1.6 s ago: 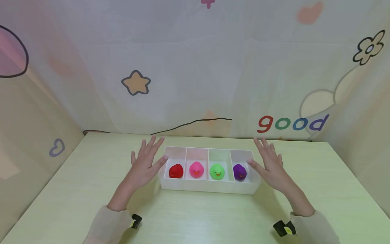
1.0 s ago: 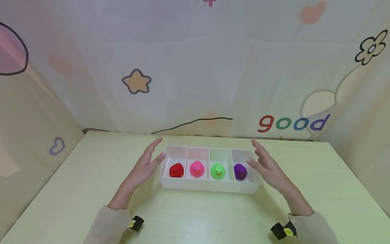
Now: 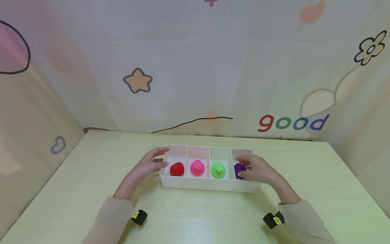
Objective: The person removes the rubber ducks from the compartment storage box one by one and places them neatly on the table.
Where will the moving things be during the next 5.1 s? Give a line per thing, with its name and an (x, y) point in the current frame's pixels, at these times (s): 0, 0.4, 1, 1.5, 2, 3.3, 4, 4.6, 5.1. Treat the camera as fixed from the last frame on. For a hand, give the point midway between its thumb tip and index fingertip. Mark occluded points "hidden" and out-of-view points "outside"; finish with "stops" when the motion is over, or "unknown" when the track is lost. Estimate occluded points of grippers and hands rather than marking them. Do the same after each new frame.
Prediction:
purple rubber duck: (240, 170) (239, 171) (240, 166) (245, 153) (256, 144) (259, 151) stops
right hand: (236, 163) (236, 169) (237, 164) (245, 152) (257, 143) (258, 147) (257, 148) (261, 144) (252, 145)

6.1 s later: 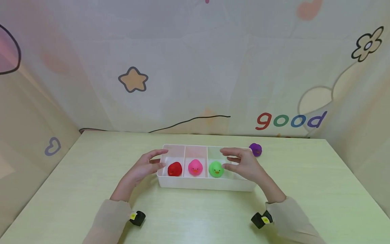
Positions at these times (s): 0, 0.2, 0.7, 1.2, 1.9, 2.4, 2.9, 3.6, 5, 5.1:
green rubber duck: (216, 169) (216, 169) (216, 169) (213, 170) (217, 164) (224, 155) (237, 150) (263, 148) (271, 151) (271, 152)
right hand: (222, 157) (218, 159) (214, 164) (215, 167) (217, 161) (225, 153) (238, 149) (263, 145) (269, 147) (269, 147)

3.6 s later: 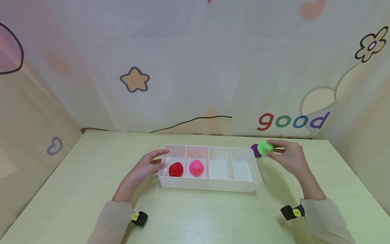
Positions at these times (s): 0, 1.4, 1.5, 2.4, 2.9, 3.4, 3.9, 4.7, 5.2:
green rubber duck: (265, 148) (273, 152) stops
right hand: (265, 146) (271, 148) (271, 148) (270, 148) (270, 144) (256, 145) (233, 149) (202, 156) (193, 160)

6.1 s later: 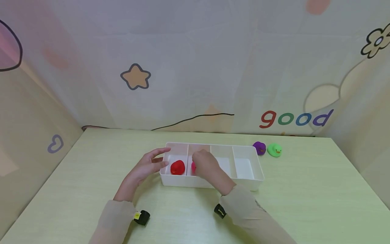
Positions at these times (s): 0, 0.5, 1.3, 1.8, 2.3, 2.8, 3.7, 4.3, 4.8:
pink rubber duck: (194, 167) (193, 162) (207, 155) (230, 148) (254, 142) (276, 141) (291, 146) (290, 150) (289, 151)
right hand: (199, 165) (194, 164) (208, 153) (231, 146) (254, 140) (273, 138) (287, 142) (287, 146) (286, 147)

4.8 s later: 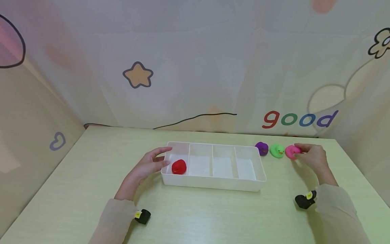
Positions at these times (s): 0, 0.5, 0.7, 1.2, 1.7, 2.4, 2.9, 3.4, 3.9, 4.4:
right hand: (289, 148) (289, 149) (290, 148) (284, 143) (261, 143) (224, 146) (195, 150) (179, 156) (178, 163) (175, 163)

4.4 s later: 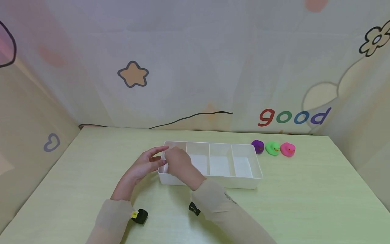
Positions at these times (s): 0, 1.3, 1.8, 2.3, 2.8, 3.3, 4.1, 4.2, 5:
red rubber duck: hidden (180, 155) (203, 154) (231, 147) (260, 145) (284, 144) (307, 146) (308, 148) (305, 154)
right hand: (172, 162) (181, 154) (203, 152) (233, 145) (260, 142) (284, 140) (302, 140) (303, 142) (302, 148)

